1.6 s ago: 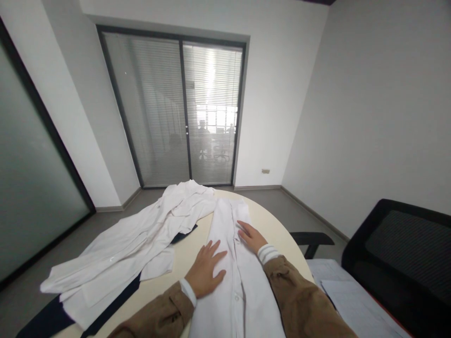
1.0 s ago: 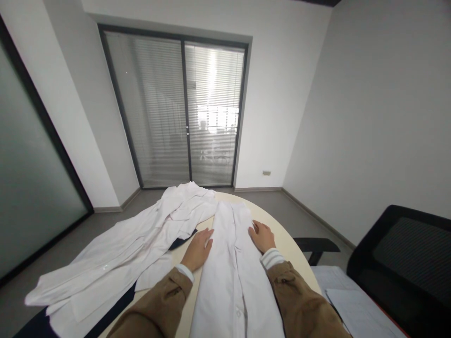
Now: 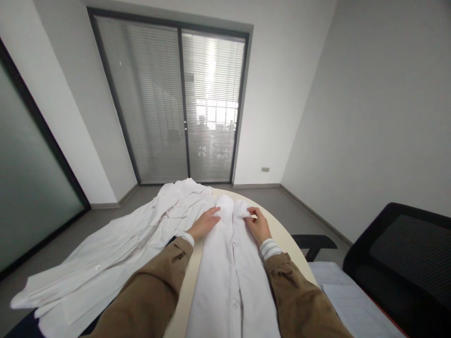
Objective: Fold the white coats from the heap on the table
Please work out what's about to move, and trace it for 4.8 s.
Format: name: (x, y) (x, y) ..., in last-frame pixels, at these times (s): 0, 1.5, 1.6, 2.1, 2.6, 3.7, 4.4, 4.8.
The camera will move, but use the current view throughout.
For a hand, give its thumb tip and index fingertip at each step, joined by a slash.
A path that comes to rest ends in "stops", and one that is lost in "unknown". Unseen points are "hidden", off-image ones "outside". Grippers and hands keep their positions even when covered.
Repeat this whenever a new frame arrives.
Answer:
white coat: (231, 263) (226, 277) (226, 277) (226, 279) (226, 276) (227, 269) (228, 273) (226, 264)
left hand: (222, 218)/(222, 209) (208, 250)/(209, 241) (208, 252)/(210, 243) (193, 250)/(196, 268) (205, 302)/(207, 273) (203, 260)/(201, 245) (205, 301)/(210, 267) (205, 277)/(209, 260)
right hand: (247, 217)/(247, 210) (239, 264)/(234, 235) (240, 262)/(241, 225) (253, 251)/(252, 266) (243, 265)/(240, 249) (247, 255)/(250, 237) (246, 277)/(239, 255) (245, 284)/(238, 265)

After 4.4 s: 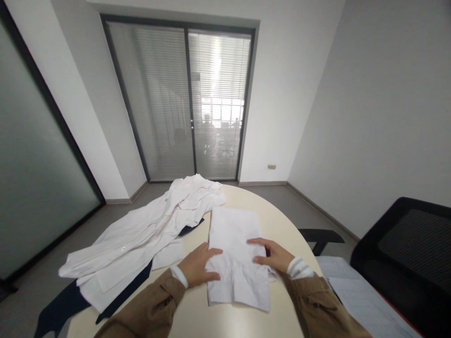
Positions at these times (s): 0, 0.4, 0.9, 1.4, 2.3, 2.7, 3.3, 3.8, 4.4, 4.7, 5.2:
white coat: (237, 255) (236, 247) (236, 238) (238, 236) (236, 235) (235, 235) (229, 255) (231, 270) (239, 258) (237, 258) (233, 259)
left hand: (217, 279)/(221, 251) (217, 259)/(220, 245) (216, 241)/(216, 236) (216, 237)/(213, 228) (220, 262)/(221, 258) (217, 265)/(221, 263) (221, 291)/(215, 290) (203, 230)/(206, 218) (206, 220)/(208, 219) stops
right hand: (254, 260)/(248, 242) (254, 265)/(247, 250) (255, 240)/(253, 239) (254, 242)/(253, 230) (254, 267)/(256, 260) (250, 266)/(246, 259) (211, 233)/(214, 215) (219, 238)/(216, 228) (253, 218)/(247, 214) (250, 222)/(248, 220) (249, 219)/(245, 216)

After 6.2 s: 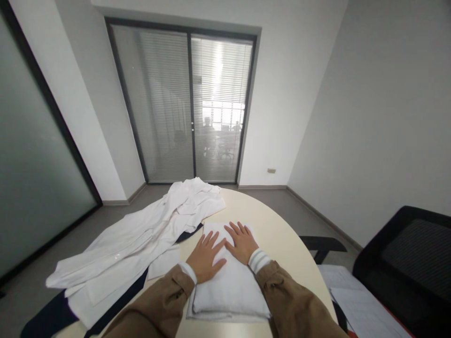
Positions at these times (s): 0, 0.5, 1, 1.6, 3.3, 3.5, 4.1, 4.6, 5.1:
white coat: (229, 272) (229, 272) (229, 272) (231, 261) (229, 249) (229, 246) (230, 250) (232, 251) (228, 255)
left hand: (223, 259)/(225, 238) (226, 292)/(234, 258) (209, 243)/(206, 226) (210, 236)/(208, 227) (208, 238)/(208, 227) (208, 236)/(208, 230) (205, 232)/(207, 228) (213, 241)/(217, 226) (217, 253)/(219, 237)
right hand: (225, 243)/(225, 227) (241, 231)/(246, 219) (248, 226)/(250, 217) (249, 224)/(247, 212) (246, 242)/(240, 227) (246, 239)/(241, 233) (246, 236)/(242, 229) (248, 234)/(243, 233) (218, 246)/(214, 233)

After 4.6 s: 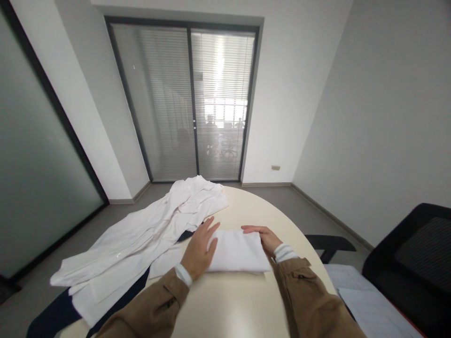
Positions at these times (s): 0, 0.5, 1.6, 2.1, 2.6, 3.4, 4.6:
white coat: (234, 251) (230, 255) (226, 253) (243, 236) (269, 219) (270, 216) (278, 219)
white coat: (147, 230) (147, 230) (147, 230) (147, 230) (147, 230) (147, 230) (213, 238)
left hand: (214, 240)/(218, 225) (219, 253)/(220, 236) (217, 251)/(218, 235) (215, 247)/(212, 231) (215, 251)/(215, 237) (198, 230)/(199, 217) (225, 258)/(215, 271)
right hand: (250, 233)/(246, 232) (219, 246)/(215, 232) (221, 270)/(221, 239) (231, 249)/(238, 229) (254, 219)/(264, 212) (251, 213)/(256, 203) (228, 233)/(227, 229)

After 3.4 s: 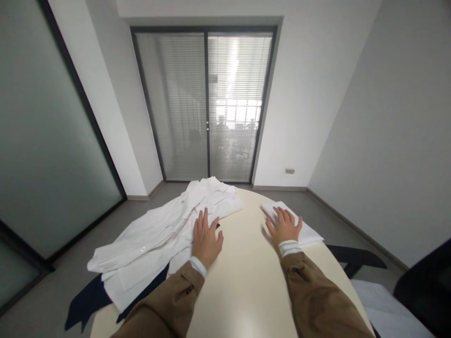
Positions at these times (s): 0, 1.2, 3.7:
white coat: (292, 223) (305, 231) (305, 231)
white coat: (168, 228) (231, 241) (235, 259)
left hand: (216, 232)/(217, 219) (246, 263)/(236, 274) (206, 213)/(208, 205)
right hand: (269, 218)/(274, 208) (247, 238)/(244, 232) (275, 225)/(274, 213)

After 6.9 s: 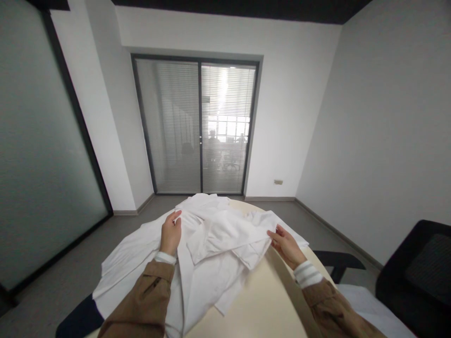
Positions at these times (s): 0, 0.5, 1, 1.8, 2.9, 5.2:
white coat: (217, 253) (216, 262) (230, 276) (233, 286) (227, 269) (229, 266)
left hand: (181, 218)/(182, 211) (188, 246)/(189, 226) (175, 250)/(178, 233) (171, 271)/(170, 262) (200, 212)/(197, 211) (185, 216)/(183, 214)
right hand: (267, 233)/(267, 221) (253, 257)/(258, 231) unknown

